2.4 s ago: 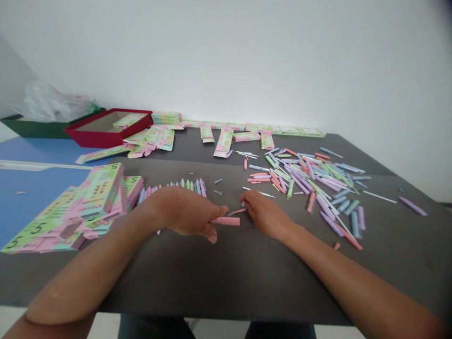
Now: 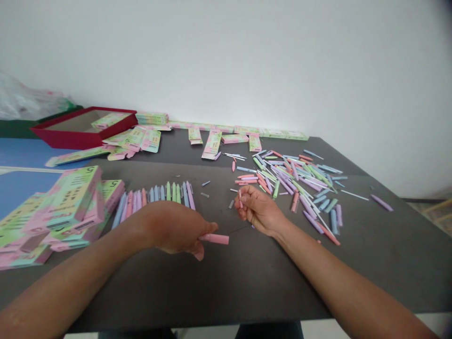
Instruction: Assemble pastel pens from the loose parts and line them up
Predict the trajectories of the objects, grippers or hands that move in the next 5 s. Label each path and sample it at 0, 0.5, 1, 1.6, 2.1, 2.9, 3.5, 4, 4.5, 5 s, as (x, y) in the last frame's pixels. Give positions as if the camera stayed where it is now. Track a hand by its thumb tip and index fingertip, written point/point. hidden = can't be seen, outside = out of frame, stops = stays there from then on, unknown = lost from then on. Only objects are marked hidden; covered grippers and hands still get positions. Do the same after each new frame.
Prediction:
pink pen barrel: (215, 238) (216, 243) (218, 245) (219, 248) (219, 249) (213, 236) (213, 237) (209, 215) (211, 219) (213, 223)
thin pink pen plunger: (241, 200) (241, 199) (242, 201) (243, 202) (242, 205) (239, 206) (238, 203) (228, 214) (227, 221) (231, 223)
left hand: (198, 255)/(214, 230) (201, 260)/(217, 235) (202, 262)/(218, 237) (204, 266)/(217, 240) (204, 267)/(216, 241) (198, 252)/(213, 230) (197, 253)/(212, 231) (198, 233)/(203, 225) (199, 237)/(204, 233) (199, 241)/(203, 235)
right hand: (242, 198)/(241, 194) (243, 196)/(239, 191) (243, 195)/(240, 194) (244, 195)/(242, 196) (245, 199)/(244, 200) (238, 208)/(236, 203) (238, 208)/(237, 196) (232, 220)/(224, 212) (231, 225)/(225, 212) (232, 226)/(221, 219)

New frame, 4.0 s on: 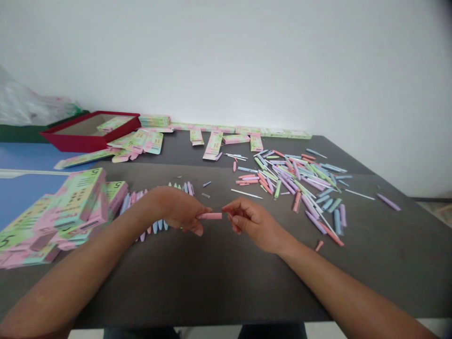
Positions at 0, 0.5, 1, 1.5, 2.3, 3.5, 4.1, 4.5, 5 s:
pink pen barrel: (210, 216) (212, 219) (214, 224) (213, 222) (213, 223) (213, 226) (214, 229) stops
thin pink pen plunger: (228, 215) (228, 221) (231, 224) (231, 223) (231, 224) (239, 213) (238, 218) (238, 219) (239, 215)
left hand: (198, 233)/(204, 225) (200, 237)/(205, 233) (200, 241)/(204, 235) (199, 239)/(204, 235) (199, 241)/(205, 237) (199, 244)/(206, 241) stops
right hand: (233, 220)/(225, 213) (232, 225)/(225, 212) (232, 227)/(221, 219) (229, 229)/(219, 220) (226, 229)/(222, 224) (233, 223)/(229, 209) (228, 232)/(228, 212) (229, 230)/(227, 214) (232, 225)/(228, 212)

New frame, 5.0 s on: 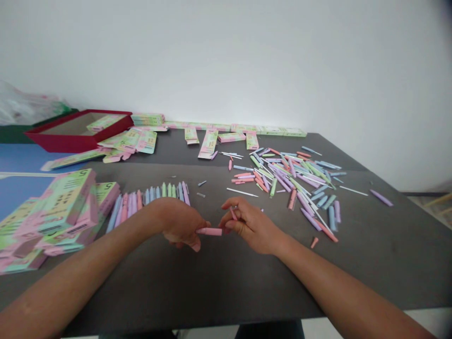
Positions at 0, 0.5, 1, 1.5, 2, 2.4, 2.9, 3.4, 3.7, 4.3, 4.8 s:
pink pen barrel: (209, 232) (209, 232) (209, 234) (210, 236) (211, 238) (211, 240) (211, 241) stops
thin pink pen plunger: (233, 214) (237, 202) (247, 197) (247, 199) (247, 199) (248, 200) (248, 199) (254, 196) (255, 197) (248, 194) (247, 196)
right hand: (226, 224)/(223, 211) (238, 204)/(233, 200) (249, 189)/(243, 198) (247, 191)/(248, 202) (252, 187)/(245, 201) (248, 191)/(248, 202) (248, 192)/(250, 201) (253, 191)/(254, 197) (255, 194)/(253, 190) (251, 201)/(251, 191) (250, 210)/(247, 188)

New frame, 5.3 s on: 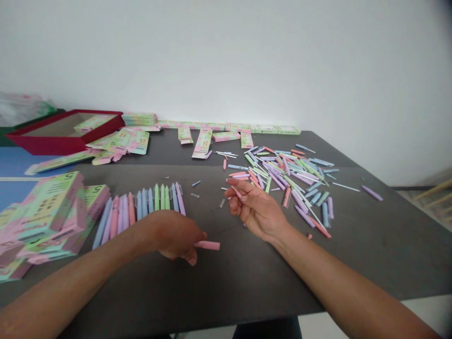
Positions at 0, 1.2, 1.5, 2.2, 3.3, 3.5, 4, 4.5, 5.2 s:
pink pen barrel: (206, 245) (198, 224) (199, 225) (200, 229) (203, 228) (203, 226) (216, 211) (232, 204) (251, 189)
thin pink pen plunger: (237, 192) (227, 219) (223, 223) (217, 229) hidden hidden hidden hidden hidden
left hand: (191, 262)/(205, 241) (185, 243)/(190, 235) (186, 243)/(194, 234) (187, 249)/(194, 235) (190, 246)/(194, 239) (193, 245)/(197, 237) (197, 236)/(205, 206) (199, 247)/(207, 217) (202, 257)/(211, 227)
right hand: (240, 197)/(233, 183) (234, 218)/(223, 220) (229, 223)/(218, 224) (223, 228)/(215, 222) (207, 240)/(207, 227) (209, 234)/(207, 226) (228, 199)/(228, 200) (240, 188)/(240, 184) (253, 174)/(256, 180)

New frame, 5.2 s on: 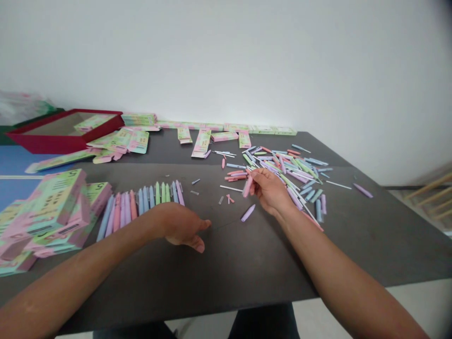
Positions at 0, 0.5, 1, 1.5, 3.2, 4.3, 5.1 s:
pink pen barrel: (248, 186) (252, 182) (251, 183) (251, 183) (266, 176) (270, 166) (265, 166)
left hand: (202, 250)/(210, 222) (201, 250)/(208, 228) (201, 248)/(209, 228) (199, 248)/(207, 228) (198, 256)/(210, 239) stops
right hand: (250, 172)/(253, 177) (253, 171)/(254, 179) (252, 172)/(255, 179) (253, 171)/(256, 177) (276, 163)/(279, 160) (273, 170)/(276, 169) (267, 174)/(267, 170)

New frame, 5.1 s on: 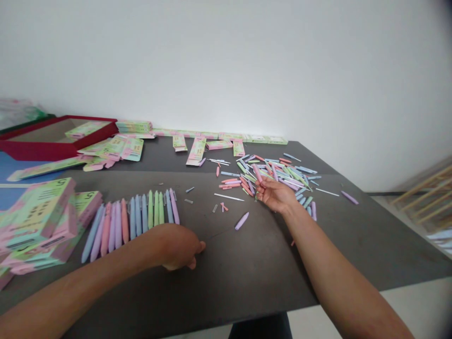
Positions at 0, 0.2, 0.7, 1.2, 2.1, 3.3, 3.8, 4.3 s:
pink pen barrel: (258, 174) (256, 173) (238, 181) (226, 187) (208, 217) (218, 198) (225, 206) (234, 190)
left hand: (190, 265)/(204, 246) (190, 265)/(204, 246) (191, 264)/(202, 247) (189, 253)/(199, 232) (204, 236)/(207, 200) (189, 241)/(202, 205) (193, 252)/(207, 218) (194, 255)/(207, 224)
right hand: (261, 182)/(261, 178) (261, 181)/(259, 177) (244, 189)/(241, 187) (236, 195)/(231, 193) (221, 214)/(214, 216) (217, 209)/(217, 210) (220, 217)/(216, 214) (231, 197)/(233, 204)

